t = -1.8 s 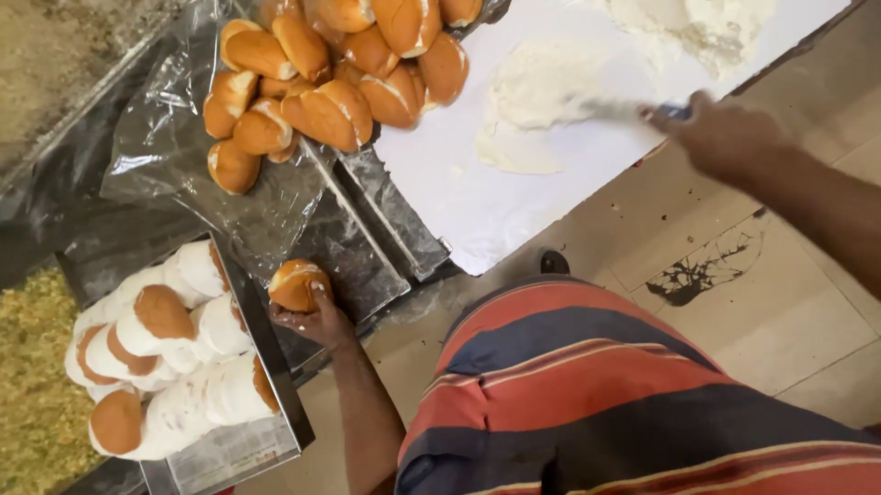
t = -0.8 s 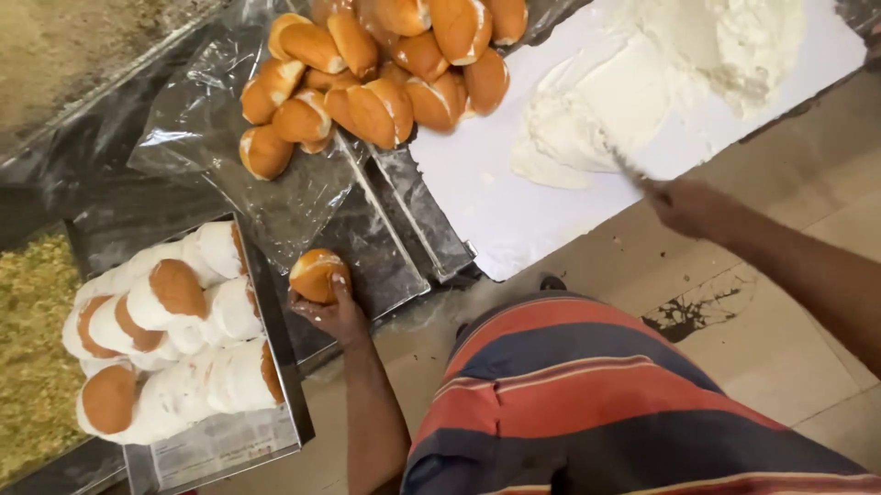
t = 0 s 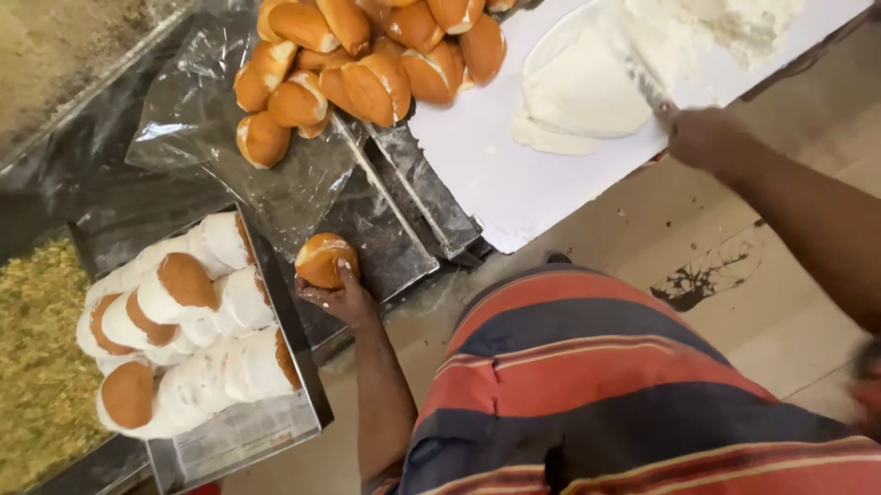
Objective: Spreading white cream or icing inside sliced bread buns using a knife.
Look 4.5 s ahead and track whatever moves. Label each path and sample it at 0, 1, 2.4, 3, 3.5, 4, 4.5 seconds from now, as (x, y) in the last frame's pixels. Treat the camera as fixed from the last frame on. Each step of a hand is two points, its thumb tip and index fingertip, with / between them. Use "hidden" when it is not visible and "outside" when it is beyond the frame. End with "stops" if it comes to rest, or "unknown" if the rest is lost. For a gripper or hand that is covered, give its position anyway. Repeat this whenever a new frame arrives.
long knife with blue handle: (647, 88) (573, 185) (614, 155) (619, 107) (697, 88) (669, 98) (605, 132)
sliced bread bun: (326, 260) (335, 266) (311, 270) (313, 271) (319, 277) (320, 277) (325, 270)
left hand: (340, 263)/(301, 271) (351, 264)/(315, 270) (324, 267)/(285, 274) (327, 271)/(289, 278) (328, 279)/(294, 289) (331, 278)/(295, 289) (338, 272)/(302, 282)
right hand: (639, 143)/(634, 134) (640, 181)/(637, 170) (620, 187)/(620, 210) (647, 132)/(668, 94) (714, 131)/(709, 128) (699, 154)/(679, 107) (641, 154)/(638, 149)

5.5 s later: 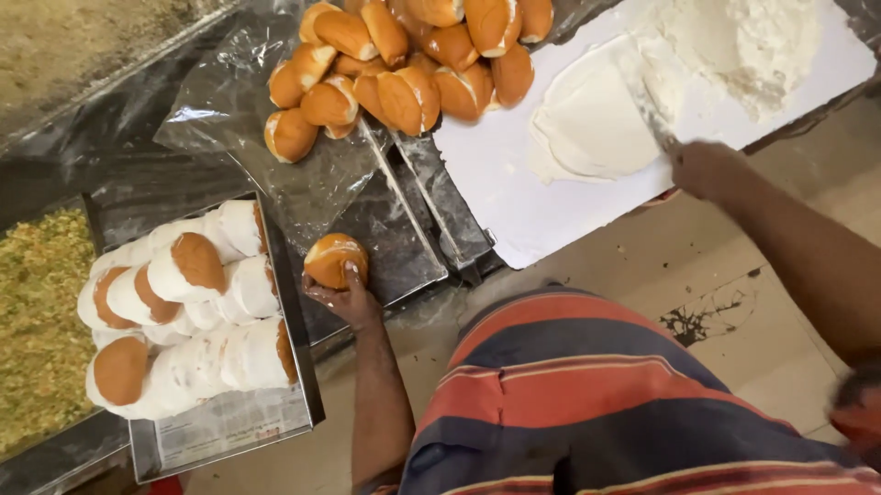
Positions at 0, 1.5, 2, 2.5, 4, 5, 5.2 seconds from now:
long knife with blue handle: (652, 120) (623, 149) (576, 153) (652, 115) (606, 215) (630, 191) (621, 178)
sliced bread bun: (336, 261) (354, 254) (350, 250) (346, 246) (332, 254) stops
left hand: (346, 261)/(310, 265) (364, 257)/(329, 256) (362, 256)/(326, 255) (359, 253)/(323, 253) (346, 257)/(308, 259) (339, 260)/(299, 262) (337, 258)/(298, 259)
right hand: (663, 176)/(668, 168) (630, 174)/(640, 200) (589, 182)/(599, 205) (687, 151)/(708, 136) (653, 241)/(657, 268) (637, 224)/(642, 254) (645, 205)/(634, 230)

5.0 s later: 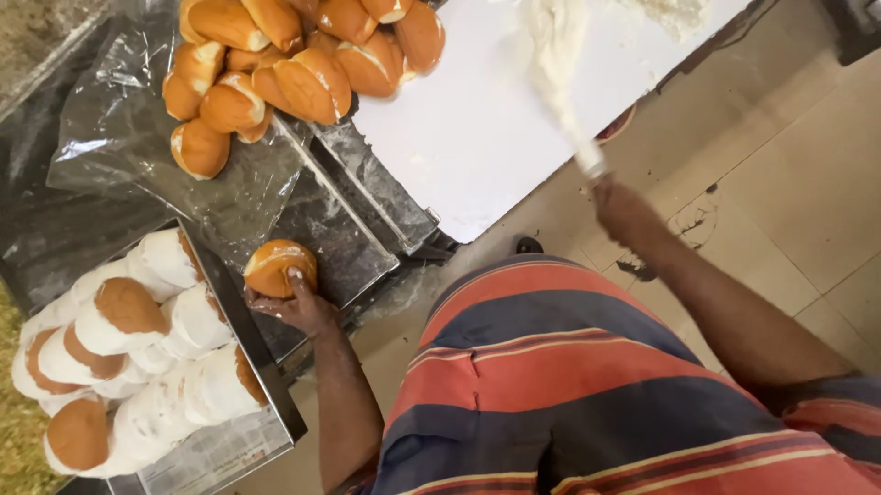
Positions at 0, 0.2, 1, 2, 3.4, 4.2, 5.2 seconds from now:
long knife with blue handle: (582, 146) (566, 137) (670, 59) (589, 95) (582, 120) (614, 87) (564, 138)
sliced bread bun: (281, 268) (281, 267) (283, 278) (291, 270) (295, 276) (300, 269) (303, 267)
left hand: (293, 270)/(251, 280) (290, 269)/(249, 277) (293, 276)/(254, 287) (305, 273)/(263, 285) (308, 274)/(269, 283) (308, 269)/(270, 277) (316, 268)/(274, 277)
right hand: (593, 180)/(604, 208) (593, 162)/(588, 188) (702, 95)/(703, 115) (616, 119)/(603, 107) (616, 134)/(614, 126) (620, 104)/(625, 113) (596, 160)/(604, 159)

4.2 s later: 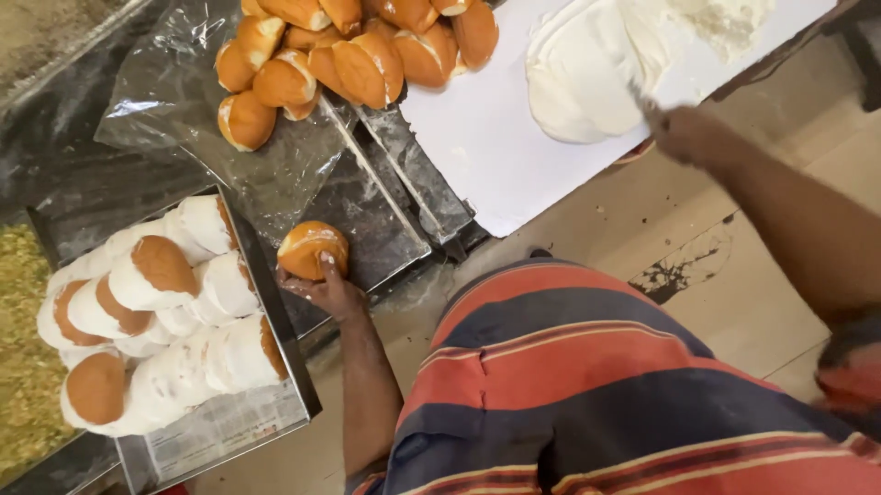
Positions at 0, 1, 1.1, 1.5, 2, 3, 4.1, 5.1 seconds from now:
long knife with blue handle: (639, 96) (584, 142) (623, 129) (604, 133) (619, 98) (639, 91) (556, 134) (603, 135)
right hand: (643, 112)/(647, 123) (616, 166)/(623, 167) (653, 163)/(647, 149) (637, 181)/(637, 168) (639, 145)/(630, 137) (688, 137)/(696, 104) (589, 173)/(590, 162) (619, 168)/(608, 154)

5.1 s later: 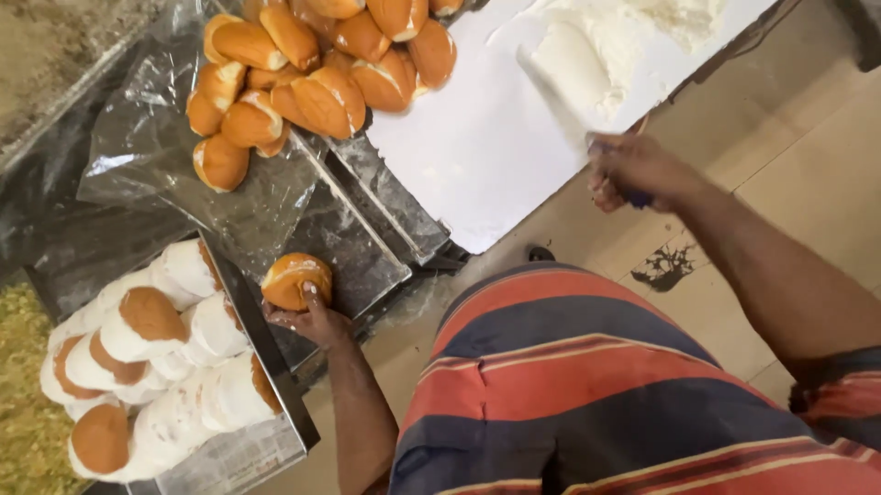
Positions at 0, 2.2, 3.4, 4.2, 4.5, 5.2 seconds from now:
long knife with blue handle: (578, 132) (669, 151) (776, 116) (694, 154) (630, 180) (562, 151)
sliced bread bun: (297, 282) hidden (311, 257) (311, 257) (311, 257) (277, 278)
right hand: (598, 164)/(586, 150) (665, 216)/(693, 198) (749, 199)/(757, 190) (735, 209)/(733, 184) (690, 214)/(684, 218) (607, 194)/(600, 194)

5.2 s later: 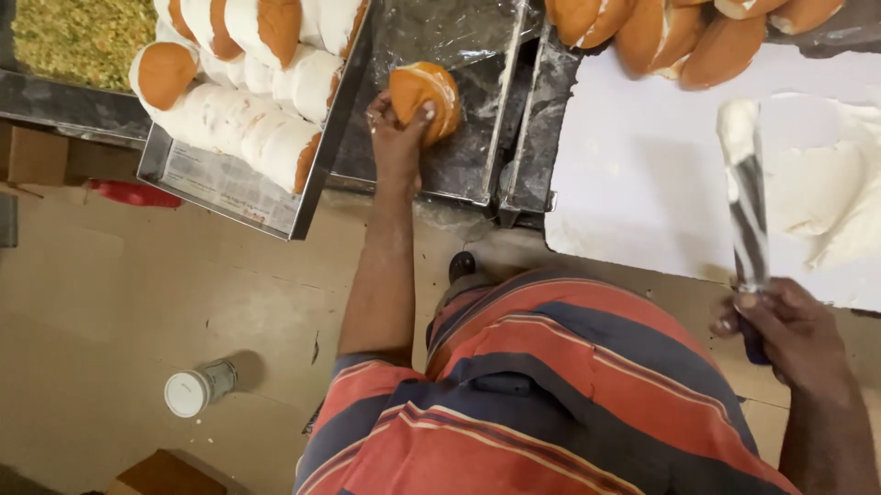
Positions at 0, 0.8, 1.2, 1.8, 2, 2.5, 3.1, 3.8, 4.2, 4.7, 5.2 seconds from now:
long knife with blue handle: (747, 231) (640, 209) (685, 163) (802, 270) (865, 297) (771, 308) (704, 222) (725, 142) (686, 171) (718, 120) (696, 167)
sliced bread bun: (424, 102) (521, 145) (586, 170) (619, 105) (624, 123) (644, 137) (617, 114) (626, 75) (601, 40) (604, 103) (624, 115)
left hand: (426, 107)/(399, 91) (496, 111)/(541, 106) (580, 138)/(612, 120) (611, 71)/(634, 77) (621, 78)/(638, 84) (639, 104)/(653, 104) (604, 74)/(633, 82) (597, 74)/(625, 74) (564, 56)/(598, 45) (612, 146)/(608, 96) (652, 171)/(612, 63)
right hand: (747, 297)/(736, 292) (699, 259)/(686, 238) (732, 259)/(722, 226) (806, 351)/(802, 330) (858, 365)/(859, 341) (772, 356)/(760, 335) (726, 286)/(723, 272) (707, 238)/(712, 207) (698, 255)/(702, 226) (711, 223)/(732, 167) (689, 215)/(695, 157)

